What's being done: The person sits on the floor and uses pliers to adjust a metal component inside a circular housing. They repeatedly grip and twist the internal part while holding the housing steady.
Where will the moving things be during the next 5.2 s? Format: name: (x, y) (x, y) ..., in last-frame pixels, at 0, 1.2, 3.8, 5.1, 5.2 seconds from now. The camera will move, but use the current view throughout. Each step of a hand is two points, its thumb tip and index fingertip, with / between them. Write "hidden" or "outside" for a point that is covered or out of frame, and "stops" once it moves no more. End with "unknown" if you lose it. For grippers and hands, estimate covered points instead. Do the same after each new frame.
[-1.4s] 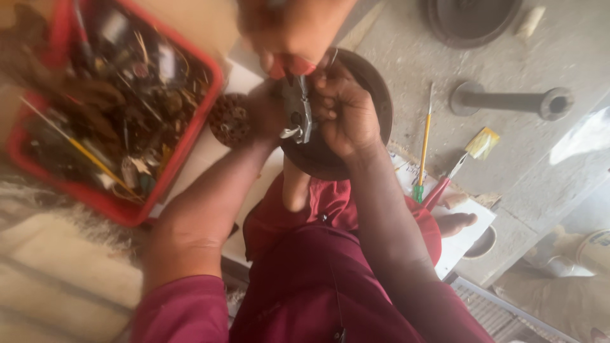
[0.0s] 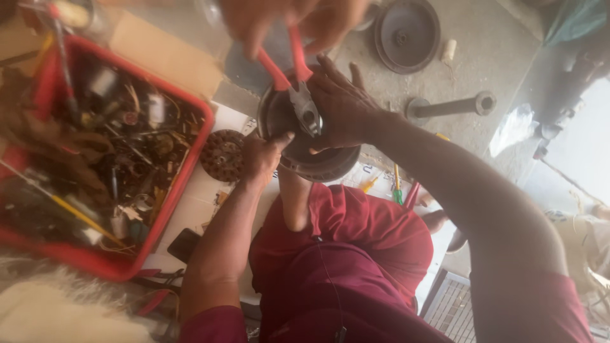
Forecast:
round dark metal motor housing with central shaft: (311, 124) (301, 121) (325, 135) (321, 141) (319, 141)
left hand: (291, 134)/(285, 127) (284, 130)/(280, 116) (294, 137)/(282, 120) (291, 128)/(286, 119) (292, 126)/(288, 117)
right hand: (316, 147)/(308, 86) (302, 130)/(295, 96) (305, 135)/(314, 107) (328, 147)/(332, 118) (330, 149)/(334, 120)

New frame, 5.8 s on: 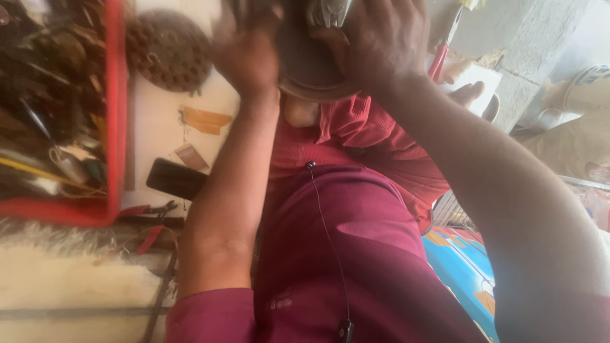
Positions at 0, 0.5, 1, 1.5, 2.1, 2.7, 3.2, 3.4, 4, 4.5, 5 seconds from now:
round dark metal motor housing with central shaft: (316, 36) (309, 28) (303, 20) outside outside outside outside outside (338, 17) (334, 7) outside
left hand: (267, 8)/(255, 0) (276, 14)/outside (284, 28)/(238, 5) (296, 23)/(237, 3) (306, 23)/(238, 11) (308, 26)/outside (310, 25)/outside outside (307, 12)/outside outside (295, 24)/outside
right hand: (330, 37)/(358, 23) (320, 20)/(359, 16) (320, 9)/(355, 12) (429, 6)/outside (424, 19)/(419, 14) (423, 23)/(397, 20) outside (402, 8)/outside (431, 59)/(434, 47) (376, 101)/(418, 26) (322, 45)/outside

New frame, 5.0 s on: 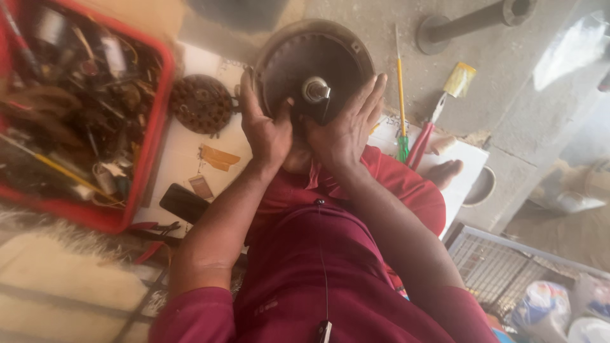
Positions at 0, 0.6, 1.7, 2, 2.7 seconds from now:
round dark metal motor housing with central shaft: (314, 84) (311, 87) (321, 87) (332, 97) (335, 99)
left hand: (287, 101)/(246, 69) (281, 101)/(247, 64) (310, 115)/(272, 80) (306, 123)/(261, 86) (374, 116)/(349, 78)
right hand: (306, 117)/(377, 74) (315, 125)/(376, 78) (316, 132)/(384, 82) (331, 152)/(400, 96) (328, 132)/(397, 100)

